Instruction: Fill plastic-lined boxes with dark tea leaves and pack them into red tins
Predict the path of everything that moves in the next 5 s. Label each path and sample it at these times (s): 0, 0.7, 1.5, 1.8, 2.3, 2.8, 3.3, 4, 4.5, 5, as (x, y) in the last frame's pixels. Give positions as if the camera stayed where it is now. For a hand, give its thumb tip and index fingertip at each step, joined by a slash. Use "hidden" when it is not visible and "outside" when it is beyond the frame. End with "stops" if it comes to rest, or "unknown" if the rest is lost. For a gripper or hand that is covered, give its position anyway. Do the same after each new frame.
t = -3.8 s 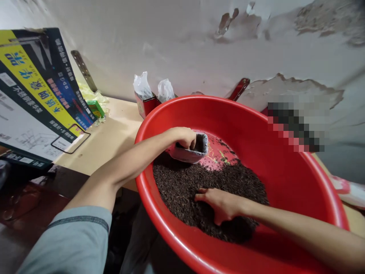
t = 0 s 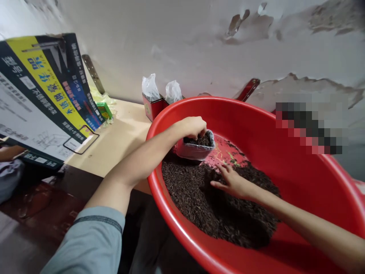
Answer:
left hand: (196, 141)/(203, 140) (200, 138)/(205, 141) (186, 120)/(189, 121) (189, 122)/(189, 122) (194, 141)/(201, 140) (190, 139)/(196, 135) (196, 136)/(204, 137) (191, 113)/(195, 114) (218, 143)/(211, 125) (218, 144)/(211, 127)
right hand: (210, 181)/(212, 164) (203, 229)/(190, 200) (199, 141)/(193, 133) (193, 139)/(189, 135) (203, 188)/(205, 170) (196, 209)/(195, 202) (209, 161)/(205, 160) (196, 137)/(193, 130) (224, 164)/(225, 146) (224, 169)/(221, 149)

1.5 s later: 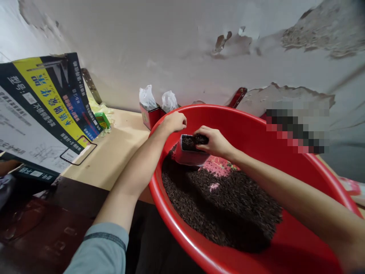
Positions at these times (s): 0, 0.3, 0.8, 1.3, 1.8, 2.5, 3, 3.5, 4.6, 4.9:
left hand: (183, 127)/(185, 128) (186, 129)/(186, 129) (192, 147)/(198, 146) (188, 145)/(193, 141) (193, 142)/(201, 143) (187, 121)/(191, 121) (214, 148)/(206, 131) (214, 149)/(207, 133) (211, 124)/(205, 114) (192, 129)/(186, 144)
right hand: (196, 147)/(191, 140) (190, 145)/(187, 142) (202, 194)/(204, 175) (197, 215)/(196, 208) (206, 166)/(203, 165) (193, 144)/(190, 137) (221, 168)/(221, 151) (222, 173)/(217, 154) (220, 162)/(217, 161) (218, 146)/(203, 152)

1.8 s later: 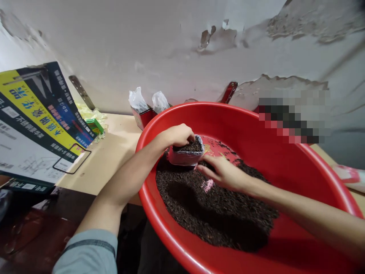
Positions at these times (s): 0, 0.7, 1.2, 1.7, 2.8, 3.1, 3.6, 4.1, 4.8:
clear plastic liner bag: (187, 151) (187, 151) (187, 151) (187, 151) (187, 151) (184, 150) (190, 135) (191, 134) (190, 147)
left hand: (184, 142)/(193, 142) (177, 121)/(182, 121) (206, 147)/(198, 130) (206, 148)/(199, 131) (201, 123)/(195, 113) (183, 129)/(180, 144) (176, 128)/(177, 122) (174, 147)/(176, 136) (194, 151)/(191, 149)
right hand: (197, 166)/(195, 166) (184, 144)/(181, 137) (214, 167)/(214, 149) (215, 172)/(211, 152) (212, 160)/(211, 160) (211, 144)/(197, 151) (210, 129)/(211, 120) unknown

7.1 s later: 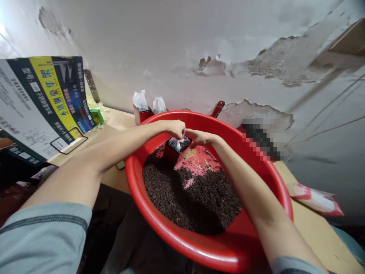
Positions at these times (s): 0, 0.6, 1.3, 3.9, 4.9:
black tin lid: hidden hidden hidden (113, 119) (188, 145)
left hand: (181, 141)/(180, 141) (184, 140)/(183, 141) (182, 137)/(180, 138) (118, 121)/(111, 110) (179, 156)/(194, 140)
right hand: (189, 147)/(179, 135) (178, 149)/(188, 140) (179, 140)/(184, 141) (172, 151)/(171, 149) (216, 128)/(223, 117)

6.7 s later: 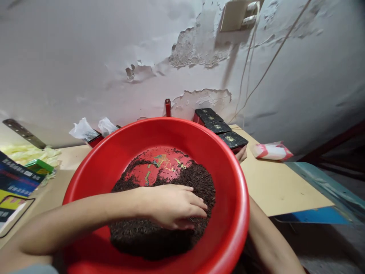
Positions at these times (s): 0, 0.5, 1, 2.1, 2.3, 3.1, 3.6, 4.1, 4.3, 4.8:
red tea tin: (94, 141) (94, 143) (74, 140) (136, 176) (136, 176) (133, 174) (142, 172) (133, 169) (133, 170) (129, 169)
clear plastic liner bag: (83, 129) (83, 130) (48, 122) (139, 155) (138, 148) (136, 161) (144, 165) (136, 162) (136, 164) (131, 164)
left hand: (194, 228)/(207, 221) (83, 144)/(83, 144) (69, 136)/(68, 138) (130, 154)/(135, 153) (128, 152)/(139, 143) (120, 165)/(140, 152) (129, 179)/(135, 176) (131, 161)/(132, 160) (127, 162)/(131, 160) (123, 163)/(131, 158)

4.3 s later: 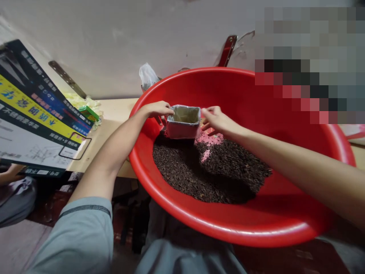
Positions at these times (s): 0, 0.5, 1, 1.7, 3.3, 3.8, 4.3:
clear plastic liner bag: (184, 119) (178, 119) (179, 121) (177, 119) (178, 118) (180, 119) hidden
left hand: (173, 117)/(174, 116) (168, 118)/(174, 114) (175, 111)/(173, 113) (167, 96)/(168, 108) (173, 112)/(175, 118) (174, 113)/(177, 119) unknown

